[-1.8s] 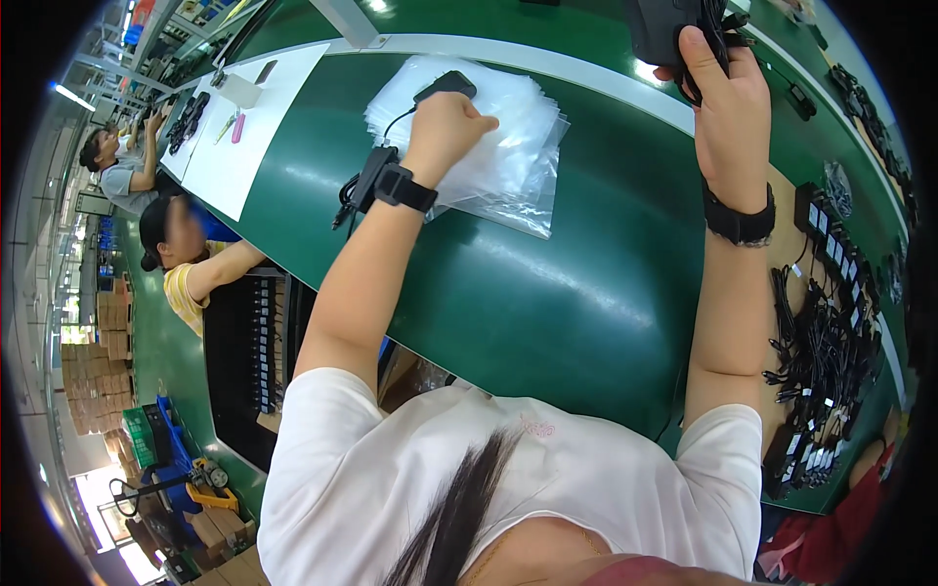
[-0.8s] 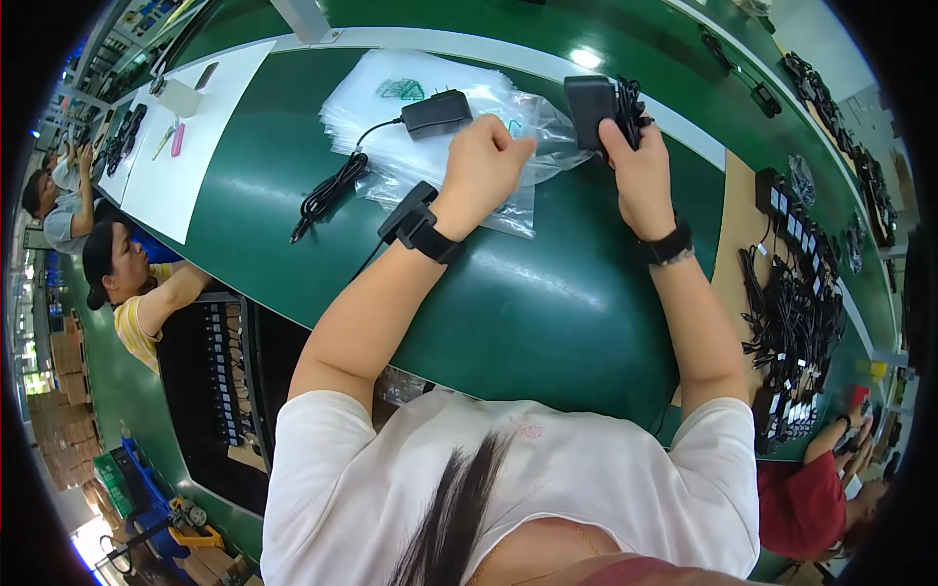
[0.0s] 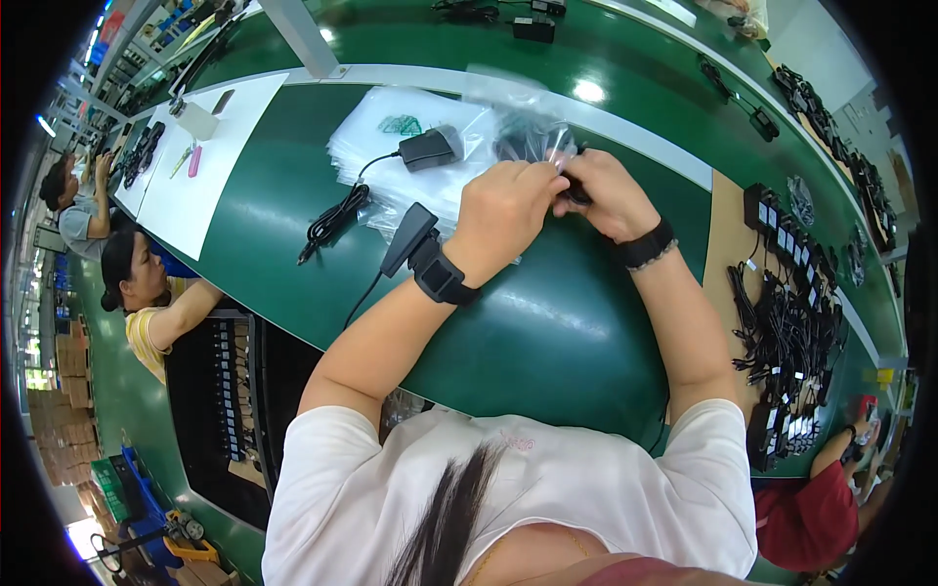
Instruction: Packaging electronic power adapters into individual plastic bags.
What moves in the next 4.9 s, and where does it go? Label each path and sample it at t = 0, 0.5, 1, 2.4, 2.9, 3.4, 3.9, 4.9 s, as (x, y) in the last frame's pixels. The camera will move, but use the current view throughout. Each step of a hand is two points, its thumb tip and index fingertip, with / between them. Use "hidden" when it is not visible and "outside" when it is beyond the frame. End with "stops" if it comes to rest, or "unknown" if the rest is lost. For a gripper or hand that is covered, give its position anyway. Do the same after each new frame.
black power adapter with cable: (539, 149) (510, 104) (480, 110) (426, 155) (365, 139) (353, 140) (420, 134) (497, 184)
clear plastic bag: (520, 120) (505, 78) (495, 99) (455, 149) (394, 118) (390, 97) (441, 126) (497, 184)
left hand: (557, 180)/(552, 173) (578, 160)/(565, 158) (440, 67)/(433, 78) (446, 163)/(443, 127) (398, 138)/(389, 110) (388, 133)/(376, 104) (428, 131)/(392, 102) (443, 136)/(446, 138)
right hand: (550, 162)/(550, 163) (532, 125)/(529, 97) (510, 130)/(509, 104) (462, 131)/(469, 128) (481, 106)/(473, 89) (551, 66)/(527, 63) (461, 124)/(458, 115) (513, 167)/(497, 145)

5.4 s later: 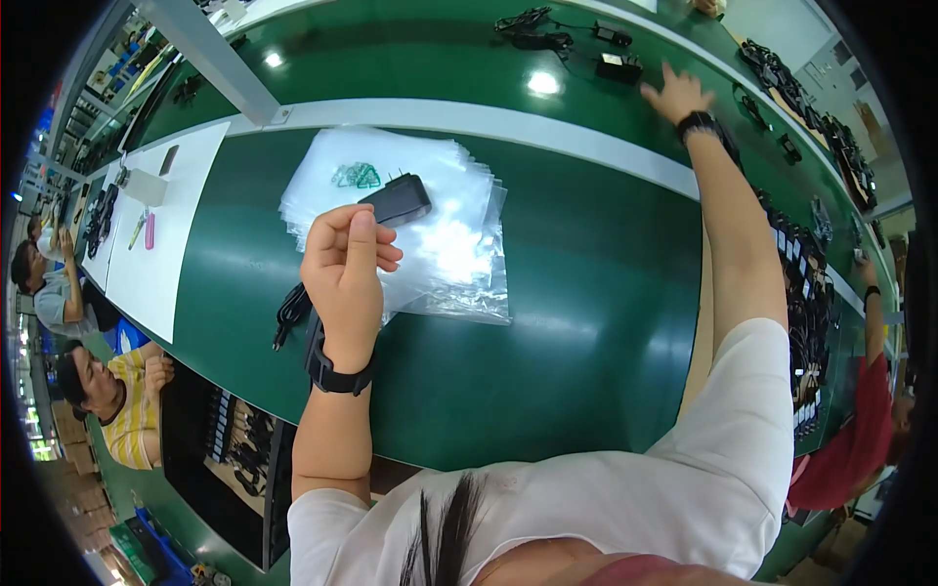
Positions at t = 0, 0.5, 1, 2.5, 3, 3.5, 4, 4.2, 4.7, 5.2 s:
black power adapter with cable: (643, 237) (722, 202) (766, 182) stops
clear plastic bag: (643, 237) (722, 202) (766, 182) stops
black power adapter with cable: (619, 67) (620, 13) (300, 153) (415, 227) (381, 288) (421, 248) (414, 232) (460, 164) (685, 118) (722, 135)
left hand: (365, 214)/(372, 212) (340, 209)/(339, 196) (242, 119)/(301, 64) (438, 222)/(433, 191) (423, 255)/(392, 209) (453, 251)/(435, 205) (411, 217)/(424, 182) (427, 183)/(441, 139) (413, 208)/(395, 170) (405, 183)/(381, 165)
right hand: (652, 84)/(663, 63) (606, 16)/outside (457, 259)/(435, 132) (462, 231)/(432, 173) (454, 217)/(434, 247) (468, 198)/(446, 195) (438, 259)/(434, 182) (497, 169)/(483, 128) (694, 69)/(667, 49) (728, 68)/(697, 51)

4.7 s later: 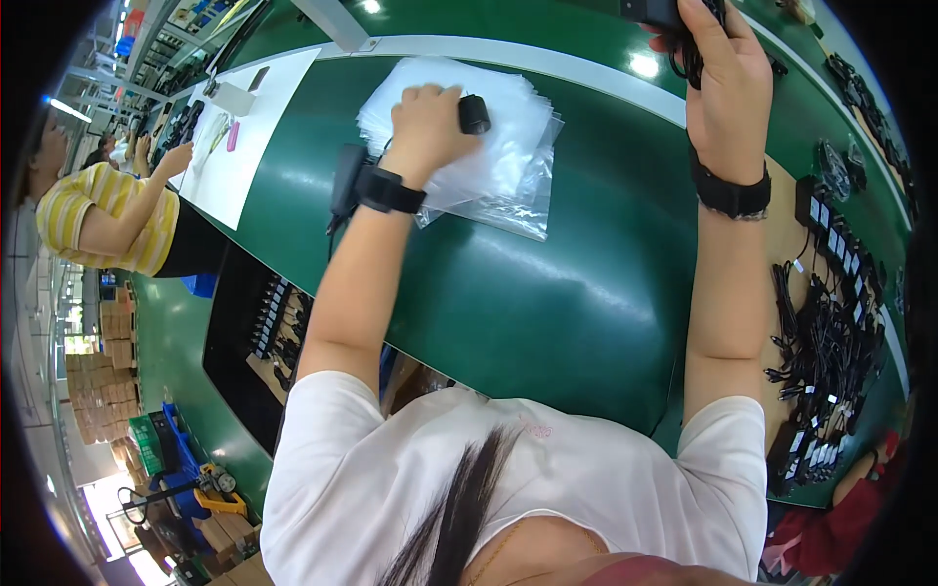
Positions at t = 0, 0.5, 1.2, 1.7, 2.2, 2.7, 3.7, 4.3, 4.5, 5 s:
black power adapter with cable: (671, 18) (704, 31) (645, 34) (592, 101) (567, 155) (528, 80) (539, 56) (503, 82) (490, 101) (497, 119)
clear plastic bag: hidden (492, 140) (489, 130) (533, 138) (516, 107) (518, 71) (560, 65) (526, 91) (523, 114) (520, 124)
left hand: (474, 128)/(462, 94) (471, 108)/(451, 90) (486, 122)/(472, 135) (551, 160)/(510, 167) (564, 107)/(549, 115) (609, 100)/(582, 95) (497, 55)/(510, 94) (479, 58)/(494, 55) (507, 101)/(518, 82) (493, 128)/(503, 94)
right hand: outside outside (651, 11)/(634, 11) (598, 106)/(592, 102) (555, 166)/(555, 133) (568, 101)/(569, 70) (544, 72)/(549, 31) (517, 92)/(529, 51) (528, 99)/(524, 66) (531, 103)/(530, 90)

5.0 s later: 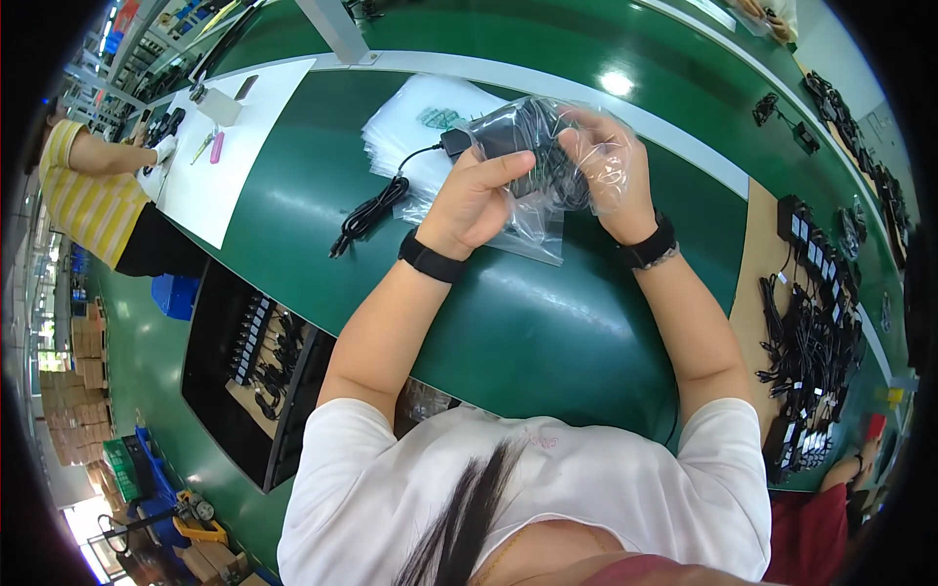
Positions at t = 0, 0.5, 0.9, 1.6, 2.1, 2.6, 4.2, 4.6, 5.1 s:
black power adapter with cable: (528, 146) (503, 147) (492, 139) (536, 131) (542, 162) (550, 170) (749, 122) stops
clear plastic bag: (548, 152) (529, 146) (535, 128) (581, 92) (539, 136) (548, 155) (749, 122) stops
black power adapter with cable: hidden hidden hidden hidden hidden hidden hidden (423, 16) outside
left hand: (528, 156)/(533, 122) (507, 148)/(510, 122) (510, 151)/(507, 109) (525, 142)/(474, 89) (509, 135)/(507, 144) (492, 124)/(496, 131) (381, 133)/(373, 140) (367, 132)/(362, 137) (357, 127)/(356, 126)
right hand: (565, 134)/(557, 119) (572, 139)/(552, 122) (584, 117)/(586, 93) (562, 122)/(552, 109) (553, 137)/(534, 131) (547, 138)/(518, 123) (411, 15)/(419, 1) (421, 28)/(440, 13) outside

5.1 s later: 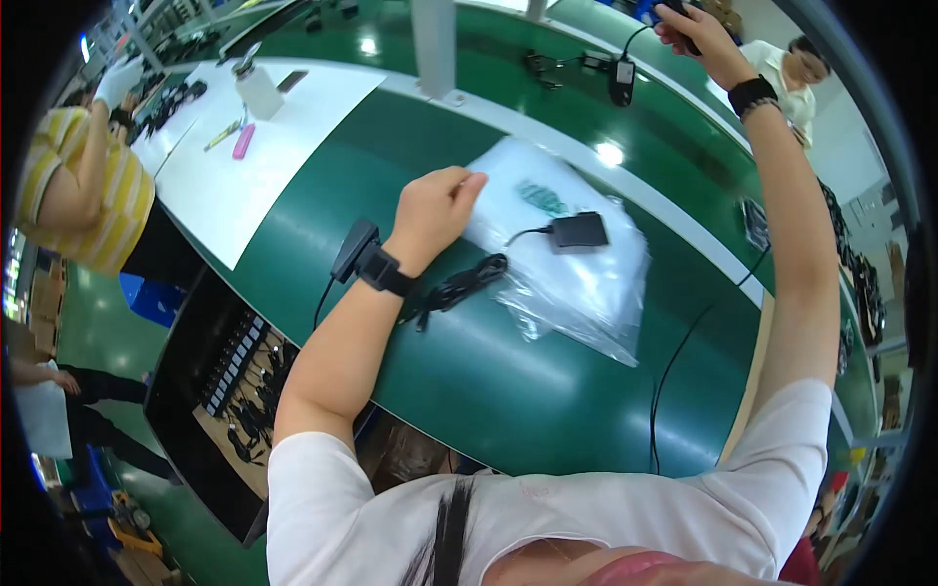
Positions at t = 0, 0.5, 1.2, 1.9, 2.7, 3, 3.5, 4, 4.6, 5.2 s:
black power adapter with cable: (624, 76) (630, 216) (664, 187) (679, 275) (684, 270) (664, 266) (671, 255) (753, 218) (807, 266) (807, 259)
left hand: (486, 181)/(478, 177) (627, 177)/(630, 186) (731, 191)/(721, 184) (705, 293)/(693, 261) (709, 298)/(705, 258) (708, 286)/(689, 250) (685, 280)/(669, 247) (636, 238)/(619, 208) (625, 277)/(610, 260) (614, 232)/(599, 218)
right hand: (662, 8)/(665, 25) (725, 346)/(710, 354) (692, 275)/(683, 239) (687, 322)/(672, 242) (703, 269)/(673, 276) (686, 269)/(668, 268) (674, 298)/(658, 274) (737, 260)/(738, 242) (835, 253)/(819, 238) (833, 254)/(818, 234)

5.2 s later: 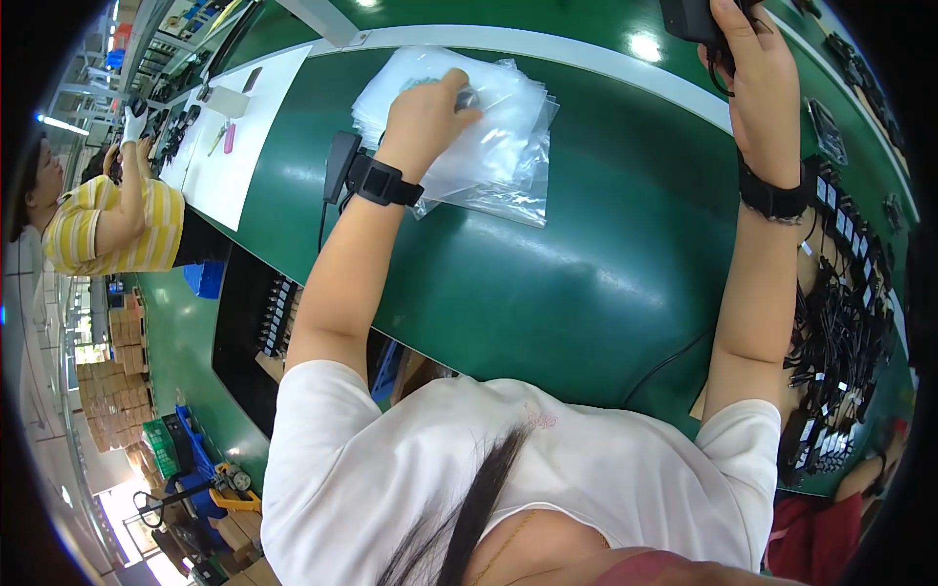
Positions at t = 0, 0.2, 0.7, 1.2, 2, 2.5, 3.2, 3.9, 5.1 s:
black power adapter with cable: (701, 19) (689, 24) (620, 92) (612, 104) (592, 173) (584, 126) (566, 58) (524, 42) (471, 118)
clear plastic bag: (484, 129) (480, 130) (551, 141) (553, 158) (541, 108) (559, 102) (564, 41) (535, 53) (495, 130)
left hand: (473, 100)/(455, 93) (454, 103)/(445, 104) (604, 169)/(571, 156) (582, 191)/(566, 187) (592, 115)/(583, 121) (607, 148)/(593, 150) (632, 132)/(614, 124) (504, 51)/(528, 53) (468, 124)/(479, 96)
right hand: outside outside (642, 84)/(613, 103) (638, 96)/(609, 112) (590, 200)/(599, 150) (597, 176)/(602, 151) (578, 77)/(574, 59) (530, 68)/(533, 36) (485, 163)/(489, 110)

